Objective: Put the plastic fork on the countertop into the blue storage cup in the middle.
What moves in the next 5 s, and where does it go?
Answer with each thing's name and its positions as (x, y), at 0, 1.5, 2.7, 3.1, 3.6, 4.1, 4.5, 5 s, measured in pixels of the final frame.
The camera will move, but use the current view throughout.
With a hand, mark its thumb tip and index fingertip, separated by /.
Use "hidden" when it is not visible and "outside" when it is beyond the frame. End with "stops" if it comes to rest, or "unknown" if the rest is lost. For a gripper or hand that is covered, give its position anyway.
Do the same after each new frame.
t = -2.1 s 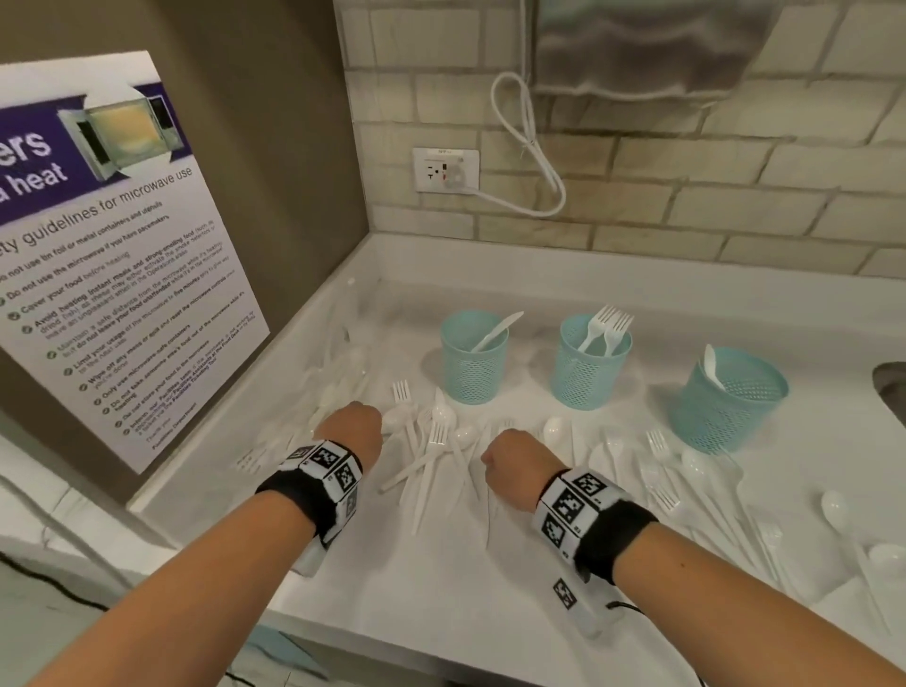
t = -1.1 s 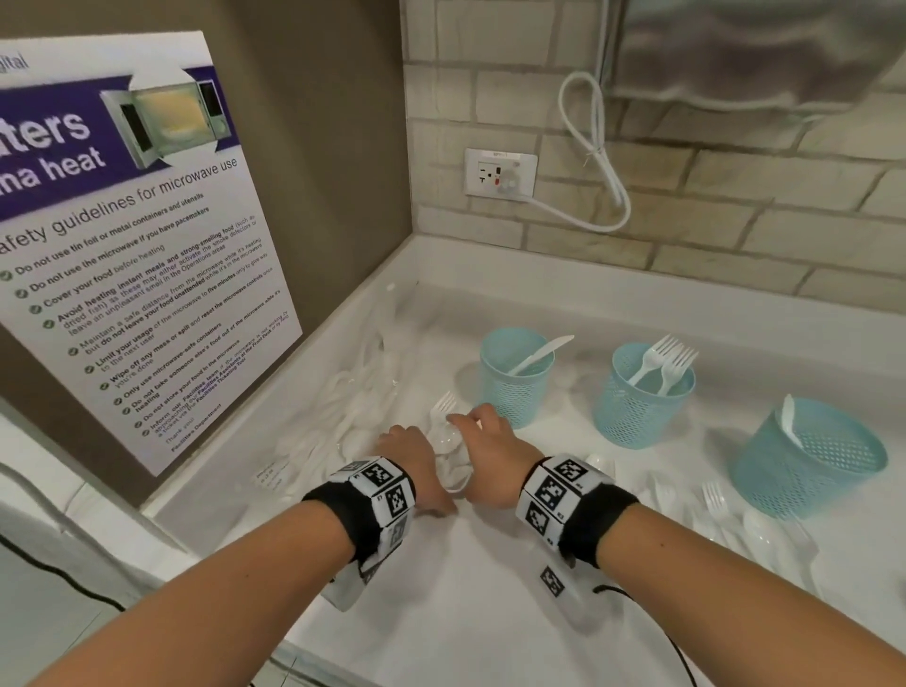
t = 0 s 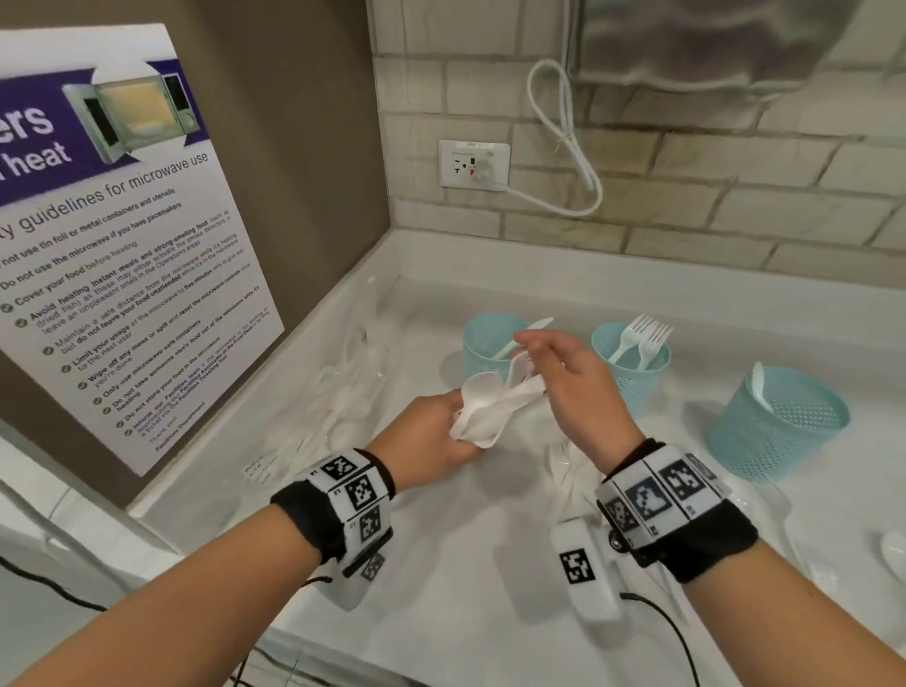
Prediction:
bunch of white plastic cutlery: (488, 405) (476, 369) (431, 328) (459, 326) (514, 328) (566, 325) stops
white plastic knives: hidden (519, 355) (531, 294) (527, 308) (523, 324) (519, 339) stops
white plastic forks: hidden hidden (450, 287) (484, 290) (607, 279) (649, 329) stops
white plastic forks: hidden hidden hidden hidden (547, 317) (601, 311) (618, 298) (624, 303)
left hand: (498, 442)/(495, 419) (508, 384)/(516, 385) (460, 332)/(472, 333) (491, 336)/(505, 342) (543, 340)/(564, 340) (596, 333)/(616, 330) (600, 331)/(618, 338) (592, 320)/(621, 346)
right hand: (529, 340)/(511, 332) (509, 329)/(513, 317) (552, 250)/(553, 251) (510, 270)/(499, 266) (652, 217)/(624, 238) (656, 293)/(644, 300) (625, 289)/(623, 294) (595, 306)/(585, 313)

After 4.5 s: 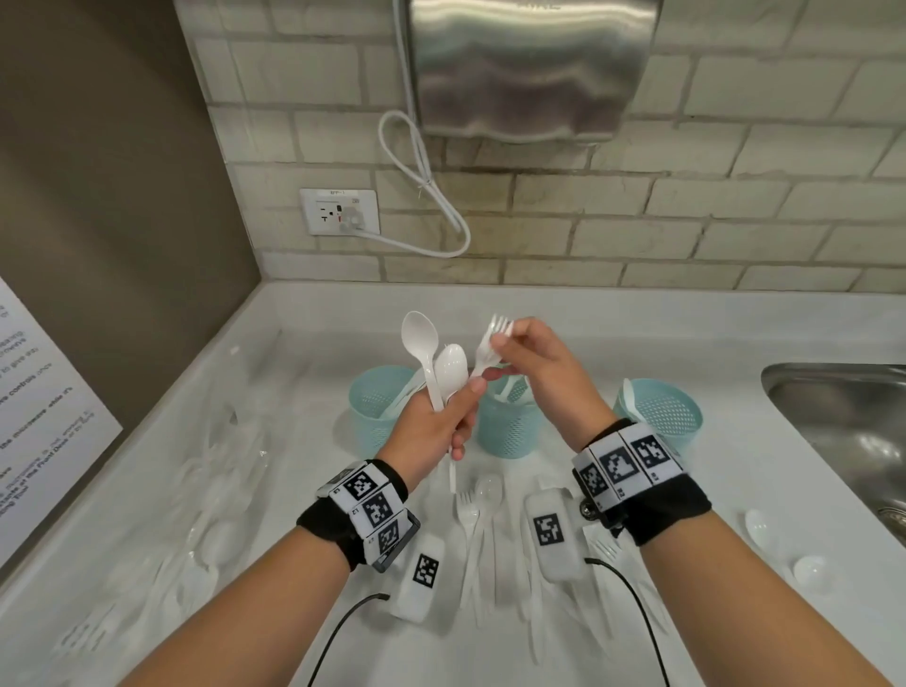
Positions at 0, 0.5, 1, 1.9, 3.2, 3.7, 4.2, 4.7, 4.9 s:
bunch of white plastic cutlery: (443, 374) (440, 375) (444, 379) (504, 386) (639, 398) stops
bunch of white plastic cutlery: (495, 545) (495, 545) (495, 545) (495, 545) (495, 545) (495, 545) (599, 595) (573, 556) (556, 555)
white plastic forks: (491, 344) (497, 349) (553, 312) hidden hidden hidden hidden hidden hidden
left hand: (479, 379)/(498, 382) (467, 373)/(502, 390) (474, 391)/(485, 399) (501, 404)/(496, 406) (505, 540)/(440, 531) (539, 573)/(458, 519) (562, 573)/(487, 565) (521, 595)/(466, 521) (499, 589)/(466, 525)
right hand: (495, 335)/(494, 340) (469, 357)/(463, 363) (551, 300)/(547, 313) (543, 328)/(515, 319) (669, 401)/(696, 367) (642, 560)/(635, 544) (573, 566)/(555, 569) (553, 532)/(532, 462) (539, 536)/(517, 471)

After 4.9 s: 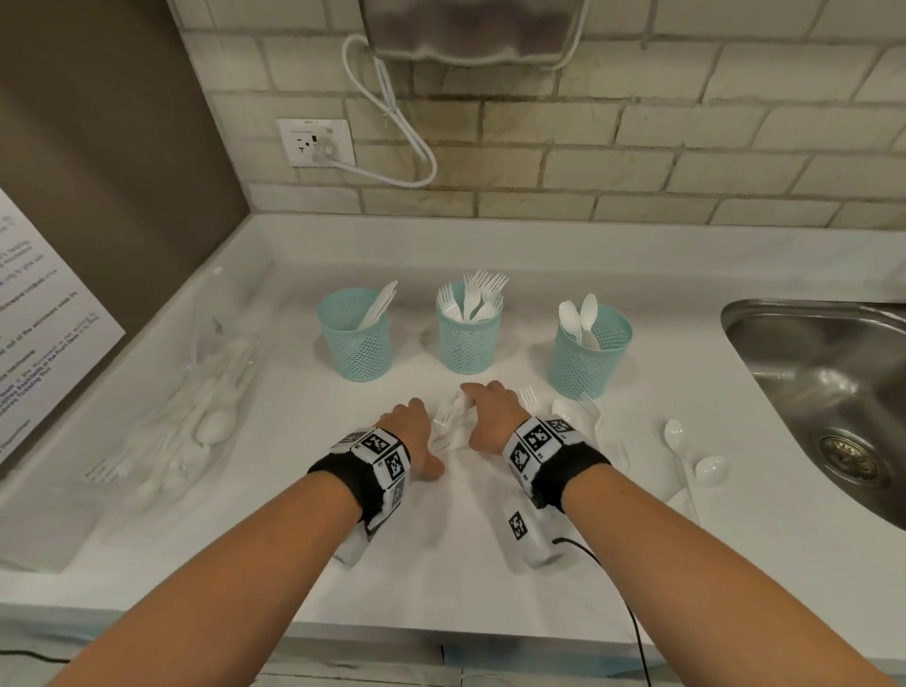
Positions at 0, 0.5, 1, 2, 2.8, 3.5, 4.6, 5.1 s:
bunch of white plastic cutlery: (452, 422) (451, 431) (459, 389) (450, 340) (415, 311) (400, 303) (321, 275) (334, 269)
left hand: (439, 471)/(418, 424) (428, 462)/(424, 424) (449, 418)/(444, 409) (476, 358)/(475, 352) (444, 343)/(435, 337) (392, 293)/(413, 321) (320, 281)/(327, 287) (314, 271)/(334, 289)
right hand: (476, 433)/(466, 382) (474, 443)/(464, 401) (473, 370)/(459, 353) (465, 300)/(452, 297) (427, 280)/(423, 267) (417, 274)/(410, 265) (318, 228)/(322, 245) (339, 215)/(346, 225)

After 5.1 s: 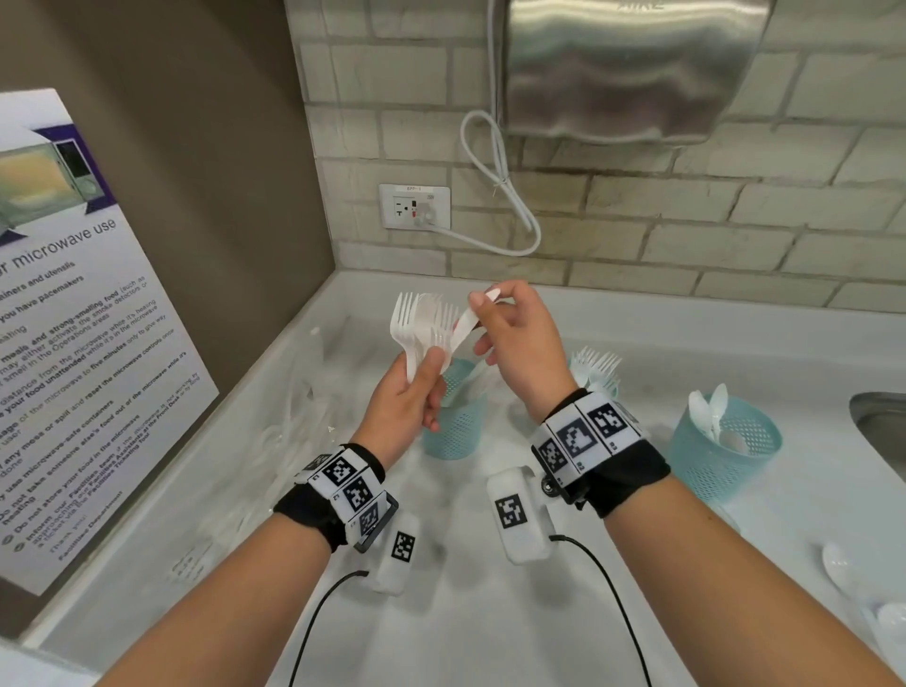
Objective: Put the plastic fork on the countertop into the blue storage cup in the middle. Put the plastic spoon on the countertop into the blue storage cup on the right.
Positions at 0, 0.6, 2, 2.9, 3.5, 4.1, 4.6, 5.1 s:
bunch of white plastic cutlery: (423, 333) (423, 336) (576, 321) (561, 332) (619, 352) (824, 352) hidden hidden
bunch of white plastic cutlery: hidden hidden (778, 586) (778, 586) (778, 586) (778, 586) (778, 586) (836, 625)
white plastic knife: (464, 326) (480, 380) hidden hidden hidden hidden hidden hidden
left hand: (438, 348)/(448, 364) (425, 345)/(446, 370) (579, 335)/(587, 354) (588, 364)/(566, 361) (609, 382)/(616, 389) (697, 469)/(683, 463) (737, 553)/(642, 531) (753, 603)/(665, 529)
right hand: (474, 290)/(482, 302) (496, 311)/(488, 309) (603, 324)/(585, 327) (617, 298)/(616, 283) (635, 345)/(624, 337) (861, 339)/(832, 332) (844, 463)/(856, 455) (839, 644)/(833, 616)

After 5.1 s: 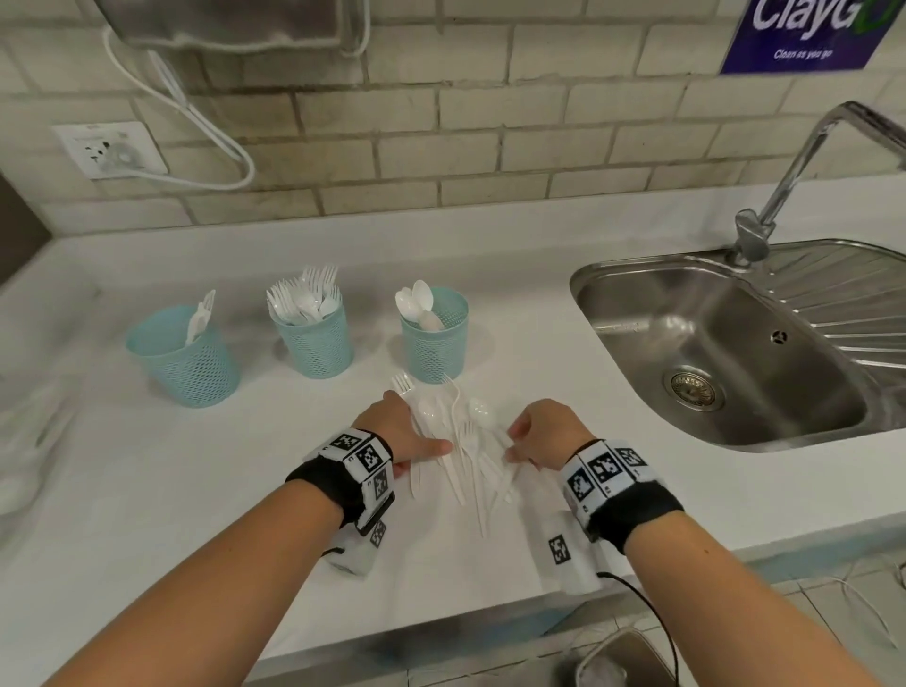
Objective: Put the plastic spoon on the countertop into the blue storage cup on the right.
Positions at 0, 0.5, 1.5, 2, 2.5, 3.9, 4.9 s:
bunch of white plastic cutlery: (460, 439) (438, 426) (390, 431) (387, 428) (271, 310) (176, 282) (201, 273)
white plastic forks: hidden hidden hidden hidden hidden (301, 226) (288, 284)
left hand: (451, 445)/(401, 411) (475, 479)/(411, 429) (385, 463)/(368, 430) (374, 454)/(366, 426) (312, 346)/(320, 333) (229, 297)/(264, 304) (247, 297)/(258, 285)
right hand: (505, 454)/(512, 437) (479, 446)/(451, 441) (422, 430)/(392, 410) (407, 440)/(408, 399) (296, 394)/(312, 381) (294, 228)/(281, 244) (308, 273)/(320, 232)

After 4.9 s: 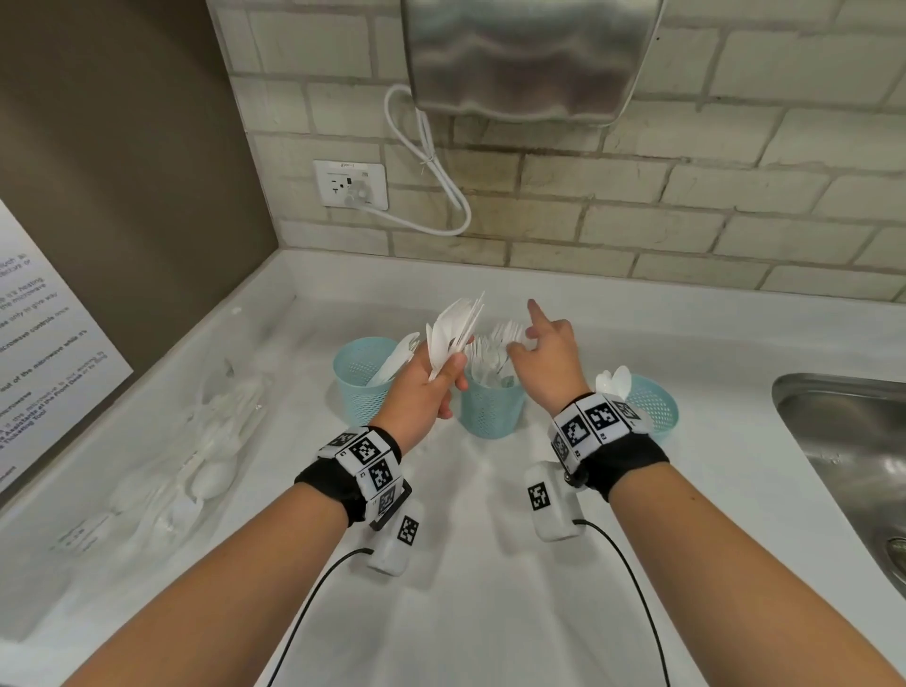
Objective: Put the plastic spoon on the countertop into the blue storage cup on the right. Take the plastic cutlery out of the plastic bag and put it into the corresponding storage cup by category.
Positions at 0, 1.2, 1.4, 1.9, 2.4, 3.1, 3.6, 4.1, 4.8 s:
bunch of white plastic cutlery: (450, 334) (442, 333) (427, 329) (328, 327) (376, 339) (724, 306) (635, 372) (613, 384) (613, 384)
white plastic knives: hidden (462, 317) (452, 310) (429, 276) (415, 310) (397, 355) stops
clear plastic bag of cutlery: (184, 467) (184, 467) (184, 467) (184, 467) (184, 467) (184, 467) (184, 467) (184, 467) (268, 486)
left hand: (459, 352)/(467, 340) (451, 349)/(452, 334) (437, 346)/(429, 343) (351, 346)/(341, 352) (394, 359)/(381, 348) (624, 449)/(611, 412) (632, 430)/(616, 396) (263, 428)/(277, 416) (215, 458)/(268, 436)
right hand: (513, 336)/(530, 295) (476, 323)/(480, 317) (439, 323)/(440, 328) (435, 242)/(438, 240) (373, 323)/(381, 313) (691, 304)/(693, 315) (643, 379)/(660, 355) (348, 435)/(342, 439) (240, 496)/(248, 484)

